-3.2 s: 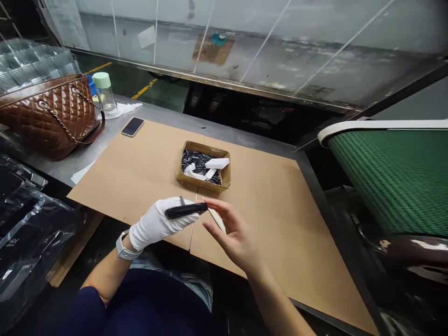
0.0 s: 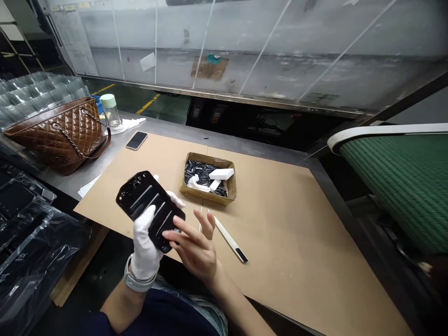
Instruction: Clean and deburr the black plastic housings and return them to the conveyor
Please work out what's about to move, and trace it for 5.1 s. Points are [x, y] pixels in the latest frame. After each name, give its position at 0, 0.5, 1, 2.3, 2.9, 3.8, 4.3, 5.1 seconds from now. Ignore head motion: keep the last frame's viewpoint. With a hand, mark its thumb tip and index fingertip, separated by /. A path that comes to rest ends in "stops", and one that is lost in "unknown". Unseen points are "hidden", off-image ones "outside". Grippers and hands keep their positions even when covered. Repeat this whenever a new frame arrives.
black plastic housing: [150, 210] [145, 205] [149, 209] [160, 207] hidden hidden [164, 221] [170, 218]
white wiping cloth: [197, 183] [197, 183] [197, 183] [199, 171] [171, 207] [172, 213] [175, 202] [190, 206]
left hand: [149, 203]/[163, 195] [142, 201]/[150, 188] [151, 207]/[156, 198] [155, 202]/[156, 196] unknown
right hand: [175, 240]/[162, 237] [167, 214]/[164, 205] [174, 209]/[167, 202] [204, 172]/[203, 174] [172, 217]/[165, 208] [162, 217]/[157, 214] [173, 218]/[164, 204] [187, 212]/[188, 208]

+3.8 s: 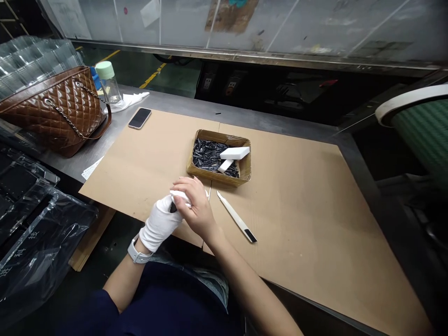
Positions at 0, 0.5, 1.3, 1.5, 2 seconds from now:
white wiping cloth: [179, 196] [183, 184] [200, 189] [194, 189] [190, 189]
right hand: [169, 201]/[164, 197] [181, 201]/[171, 187] [197, 195]/[199, 191] [189, 198]/[190, 197] [188, 200]/[186, 200]

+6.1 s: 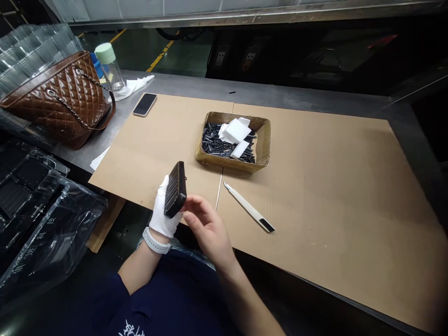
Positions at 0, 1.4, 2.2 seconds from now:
black plastic housing: [176, 189] [172, 194] [177, 205]
right hand: [186, 209]/[182, 202] [209, 196]/[198, 206] [190, 197]/[186, 196]

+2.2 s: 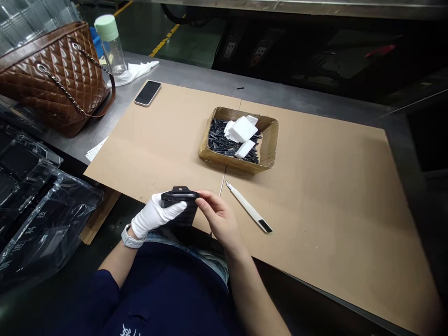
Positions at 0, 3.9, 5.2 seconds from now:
black plastic housing: [180, 204] [201, 183] [190, 201]
white sponge block: [244, 128] [196, 208] [229, 192]
left hand: [187, 204]/[190, 193] [201, 200]/[204, 193] [208, 208]/[207, 193]
right hand: [195, 198]/[190, 195] [191, 197]/[195, 197] [207, 198]/[215, 195]

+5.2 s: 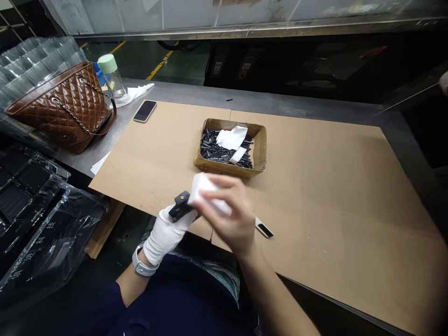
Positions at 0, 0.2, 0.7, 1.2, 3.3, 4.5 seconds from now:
black plastic housing: [181, 206] [179, 207] [194, 214] [185, 213] [179, 212] hidden
white sponge block: [208, 194] [206, 198] [213, 192] [197, 193] [197, 198] [204, 206]
left hand: [197, 212]/[198, 198] [195, 213]/[196, 200] [203, 219]/[207, 207] [193, 214]/[192, 219] [175, 206]/[184, 214] unknown
right hand: [194, 202]/[199, 198] [195, 200]/[199, 197] [215, 201]/[214, 198] [187, 203]/[191, 203] [187, 205]/[186, 202] [210, 208]/[210, 205]

